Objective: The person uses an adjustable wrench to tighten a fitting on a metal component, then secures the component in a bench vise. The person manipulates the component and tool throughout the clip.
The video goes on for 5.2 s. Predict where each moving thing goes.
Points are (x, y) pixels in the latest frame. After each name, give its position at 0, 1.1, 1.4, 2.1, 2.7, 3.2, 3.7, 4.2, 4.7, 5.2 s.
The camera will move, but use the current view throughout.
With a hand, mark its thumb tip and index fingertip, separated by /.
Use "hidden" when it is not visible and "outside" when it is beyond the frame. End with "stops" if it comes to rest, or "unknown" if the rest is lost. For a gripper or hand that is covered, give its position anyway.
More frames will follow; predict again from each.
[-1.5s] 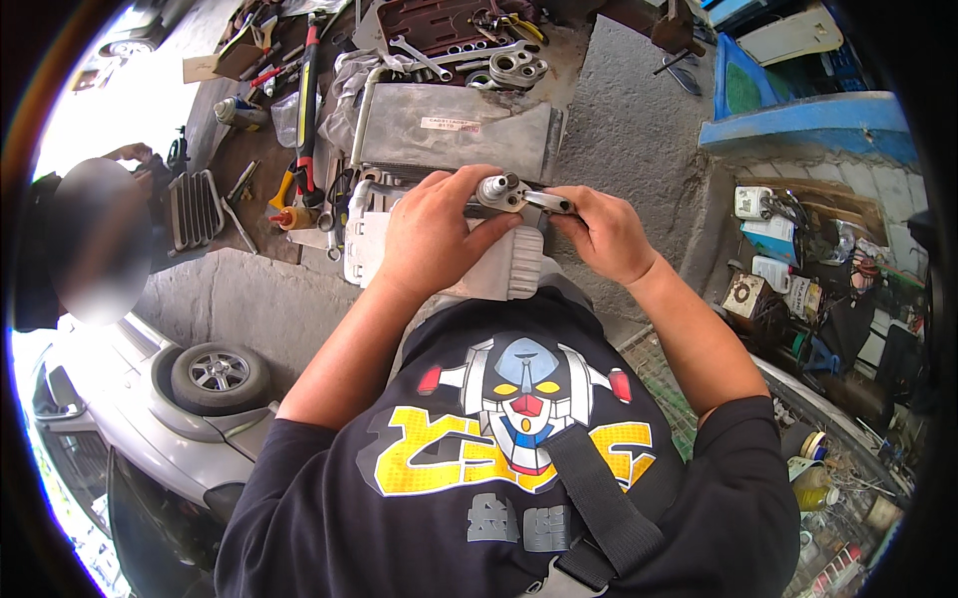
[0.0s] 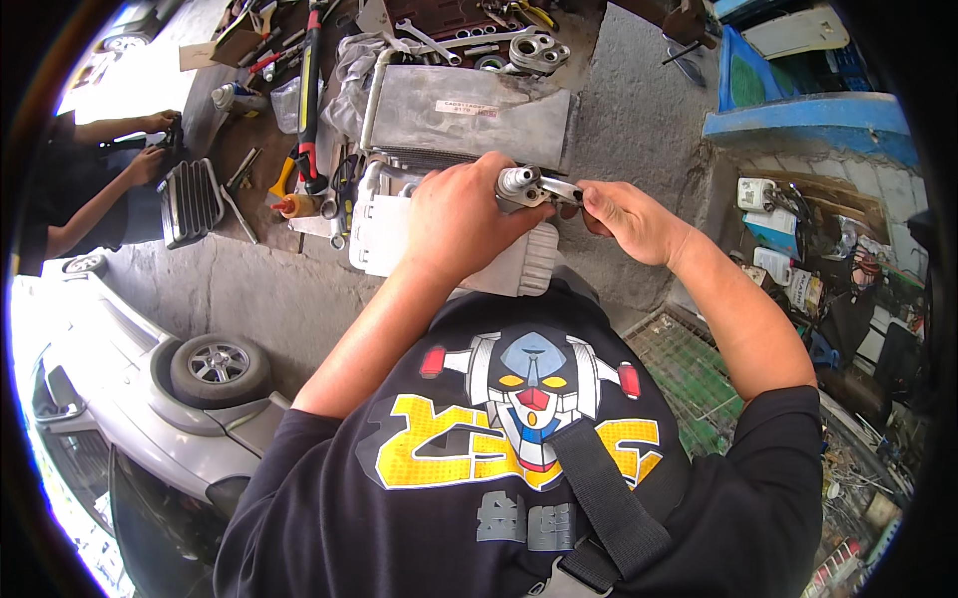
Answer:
silver adjustable wrench: (566, 191) (562, 198) (580, 212) (571, 239) (574, 246) stops
aluminium evaporator core with pipe fitting: (472, 257) (466, 257) (481, 246) (468, 240) (473, 236) stops
left hand: (542, 211)/(506, 182) (520, 210)/(500, 188) (535, 209)/(514, 188) (431, 283)/(446, 202) (442, 278)/(452, 199) stops
right hand: (580, 191)/(583, 226) (574, 195)/(590, 239) (576, 228)/(593, 234) (536, 286)/(569, 258) (547, 279)/(563, 252) (544, 277)/(565, 255) (542, 277)/(568, 257) (542, 276)/(570, 262) (544, 277)/(568, 262) (546, 278)/(562, 254)

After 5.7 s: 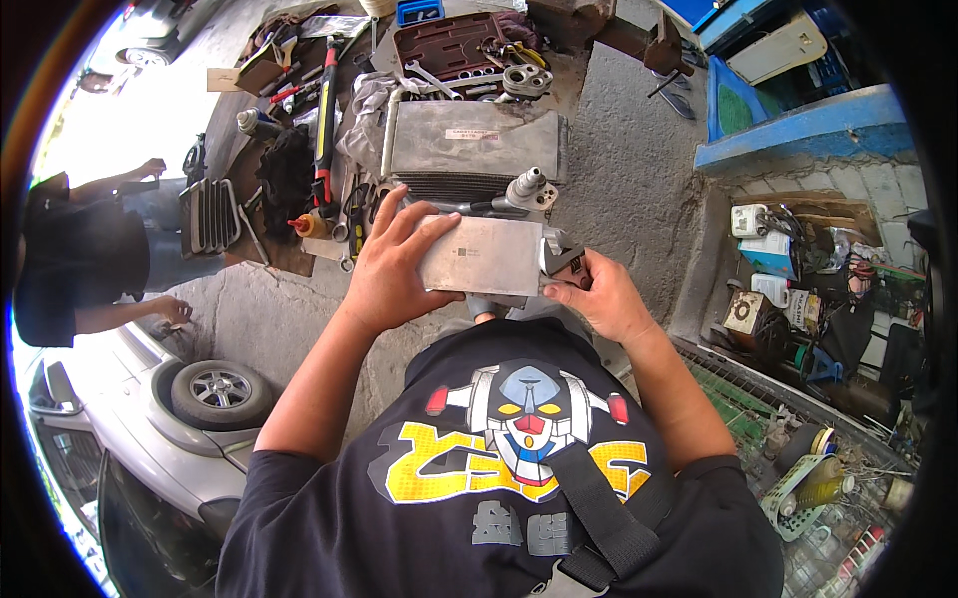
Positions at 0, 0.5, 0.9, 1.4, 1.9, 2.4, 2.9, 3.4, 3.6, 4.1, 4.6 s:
silver adjustable wrench: (569, 266) (576, 272) (652, 322) (571, 321) (555, 301) (555, 308) (541, 302) (520, 287) stops
left hand: (446, 289)/(455, 218) (447, 289)/(455, 218) (464, 287)/(461, 201) (502, 209)/(523, 161) (508, 203)/(516, 163) (517, 197)/(534, 163) (509, 196)/(531, 164) (510, 194)/(531, 166) (509, 193)/(530, 167) (502, 179)/(532, 167) (538, 141)/(573, 173)
right hand: (543, 294)/(556, 273) (561, 295)/(578, 284) (593, 331)/(595, 302) (555, 300)/(545, 254) (536, 274)/(530, 232) (541, 275)/(538, 248) (531, 309)/(548, 264) (510, 290)/(519, 293) (490, 302)/(490, 305) (490, 305)/(481, 318) (481, 308)/(505, 300)

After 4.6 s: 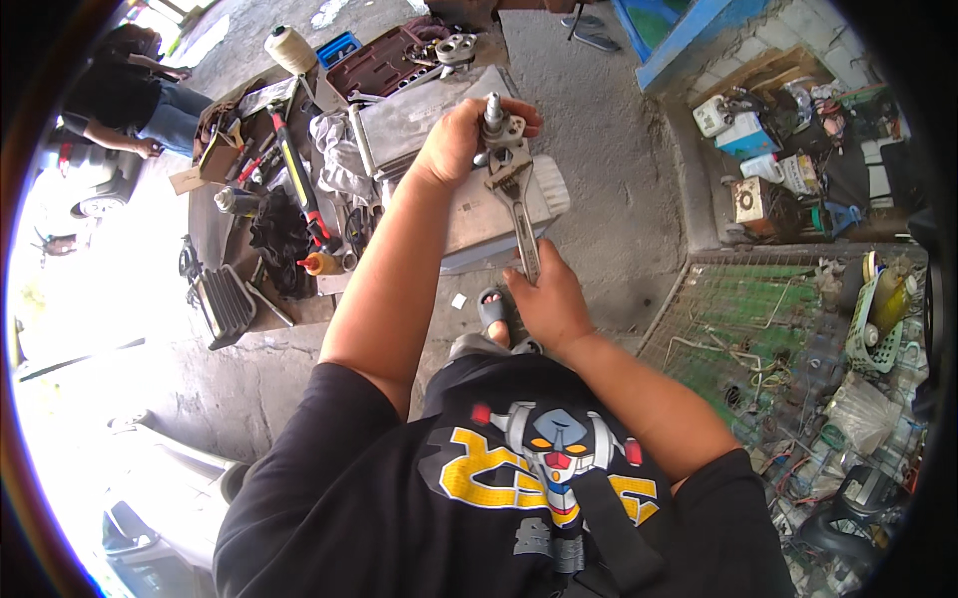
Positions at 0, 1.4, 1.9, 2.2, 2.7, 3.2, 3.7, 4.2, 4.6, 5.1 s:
silver adjustable wrench: (525, 236) (524, 248) (519, 241) (512, 241) (510, 238) (512, 239) (508, 237) (601, 279) (638, 280) (625, 236)
left hand: (488, 96)/(532, 114) (487, 97)/(532, 132) (488, 93)/(529, 128) (493, 89)/(532, 125) (496, 86)/(535, 123) (494, 81)/(537, 123) (493, 82)/(535, 128) (469, 70)/(521, 90) (483, 231)/(476, 170) (496, 241)/(478, 174)
right hand: (506, 267)/(524, 251) (515, 282)/(528, 272) (507, 277)/(523, 265) (494, 281)/(513, 268) (491, 275)/(512, 266) (496, 273)/(513, 263) (493, 276)/(510, 264) (586, 311)/(597, 297) (620, 292)/(619, 297) (616, 247)/(614, 253)

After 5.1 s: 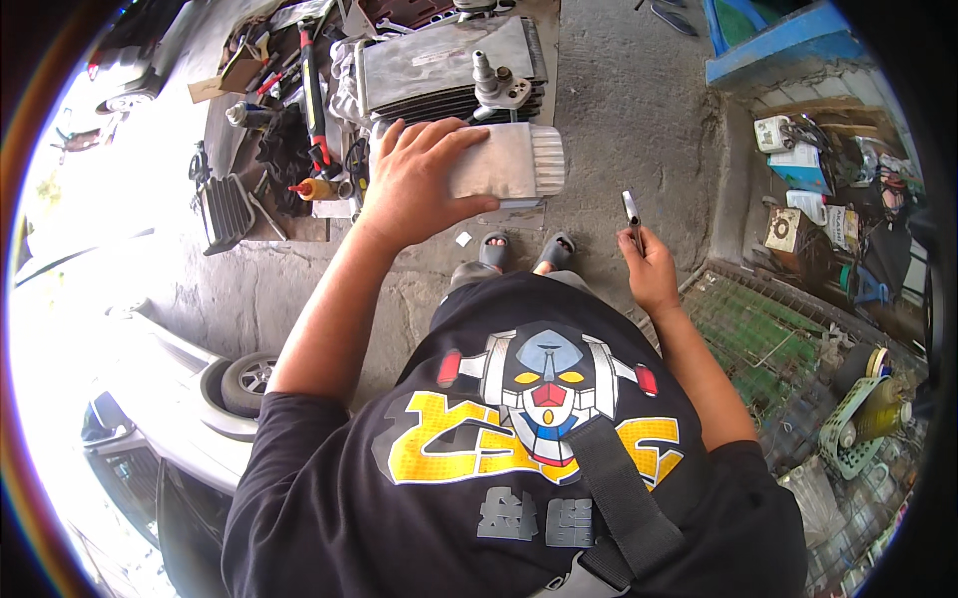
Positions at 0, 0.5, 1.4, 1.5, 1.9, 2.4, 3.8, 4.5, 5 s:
silver adjustable wrench: (635, 227) (637, 187) (616, 185) (617, 181) (617, 174) (605, 162) (610, 119) (552, 84) (542, 83)
left hand: (485, 203)/(480, 129) (468, 205)/(488, 126) (496, 137)/(479, 100) (499, 127)/(489, 102) (500, 123)/(488, 111) (472, 215)/(459, 122) (475, 211)/(459, 122) (471, 220)/(459, 126) (473, 224)/(456, 131)
right hand: (621, 236)/(618, 241) (604, 203)/(617, 213) (599, 193)/(592, 196) (601, 189)/(593, 191) (601, 180)/(599, 187) (562, 183)/(578, 177) (608, 108)/(607, 133) (553, 82)/(590, 110) (546, 75)/(584, 89)

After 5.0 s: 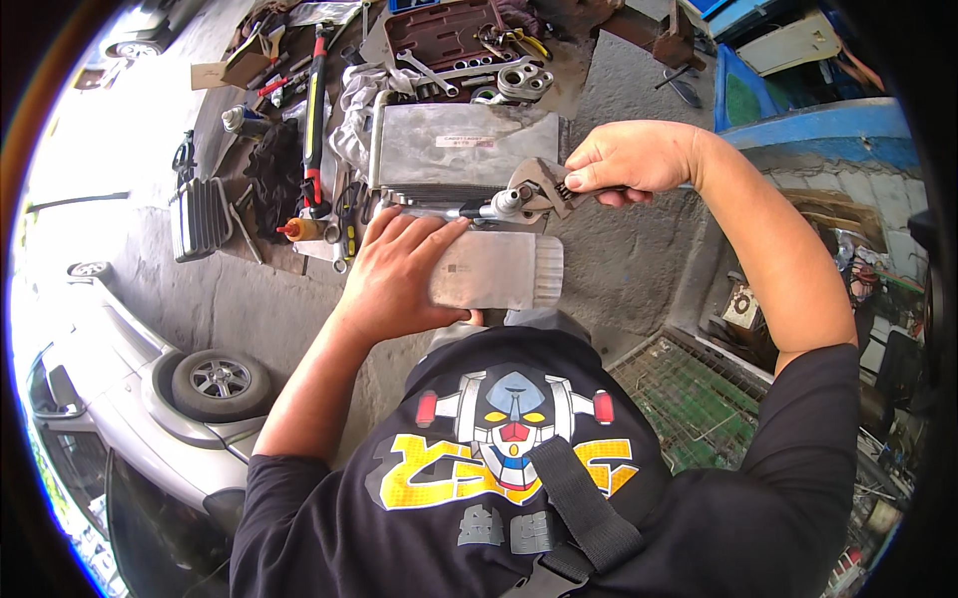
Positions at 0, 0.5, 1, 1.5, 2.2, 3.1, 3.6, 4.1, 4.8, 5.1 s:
silver adjustable wrench: (560, 190) (586, 179) (595, 179) (608, 180) (600, 191) (614, 203) (623, 211) (569, 209) (608, 202) (606, 205)
aluminium evaporator core with pipe fitting: (473, 269) (489, 262) (483, 277) (481, 285) (486, 288) (490, 291) (489, 288) (490, 295) stops
left hand: (461, 312)/(463, 219) (492, 260)/(492, 178) (520, 235)/(533, 157) (536, 245)/(541, 202) (543, 243)/(544, 212) (548, 249)/(546, 188) (546, 252)/(550, 188) (547, 252)/(554, 195) (551, 255)/(552, 219) (549, 255)/(551, 221)
right hand: (567, 184)/(599, 203) (599, 197)/(579, 180) (603, 199)/(584, 162) (635, 177)/(654, 162) (625, 190)/(635, 177) (638, 205)/(648, 195) (579, 207)/(586, 233) (579, 222)/(596, 234) (636, 208)/(595, 173) (632, 207)/(597, 179)

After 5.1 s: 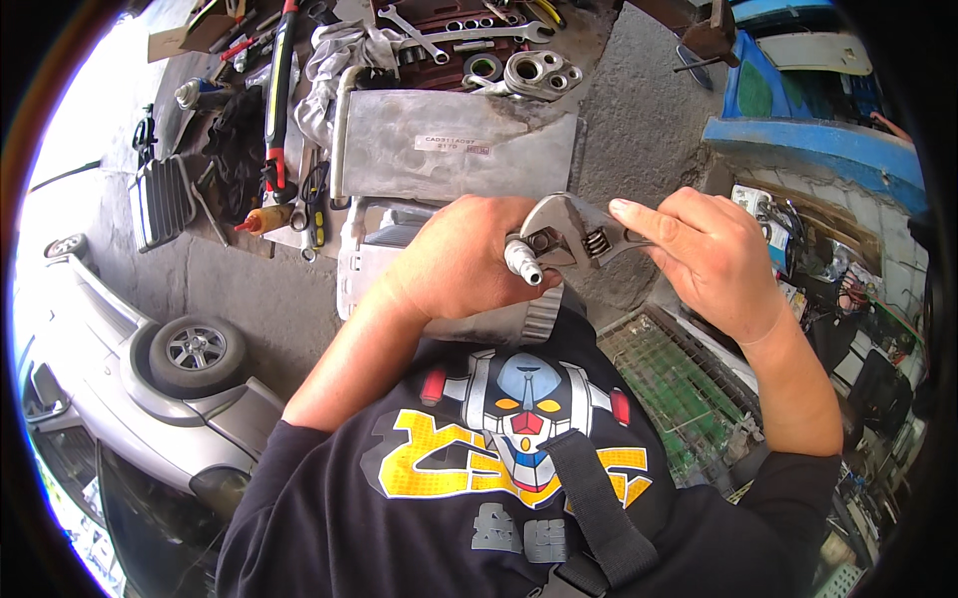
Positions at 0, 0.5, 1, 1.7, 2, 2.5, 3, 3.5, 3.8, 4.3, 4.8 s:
silver adjustable wrench: (620, 236) (615, 241) (622, 203) (624, 246) (577, 238) (579, 235) (567, 224) stops
left hand: (544, 281)/(550, 239) (540, 279)/(541, 239) (544, 283)/(538, 237) (541, 281)/(536, 238) (541, 283)/(546, 215) (541, 279)/(549, 222) (543, 281)/(547, 224) (537, 282)/(543, 223) (535, 279)/(542, 222) (539, 279)/(539, 235) (538, 277)/(542, 242)
right hand: (648, 239)/(615, 208) (637, 255)/(611, 215) (639, 224)/(651, 181) (614, 268)/(628, 243) (578, 246)/(603, 265) (583, 246)/(596, 263) (578, 241)/(590, 253) (571, 252)/(573, 253) (575, 250)/(597, 262) (584, 253)/(606, 267) (583, 248)/(607, 258)

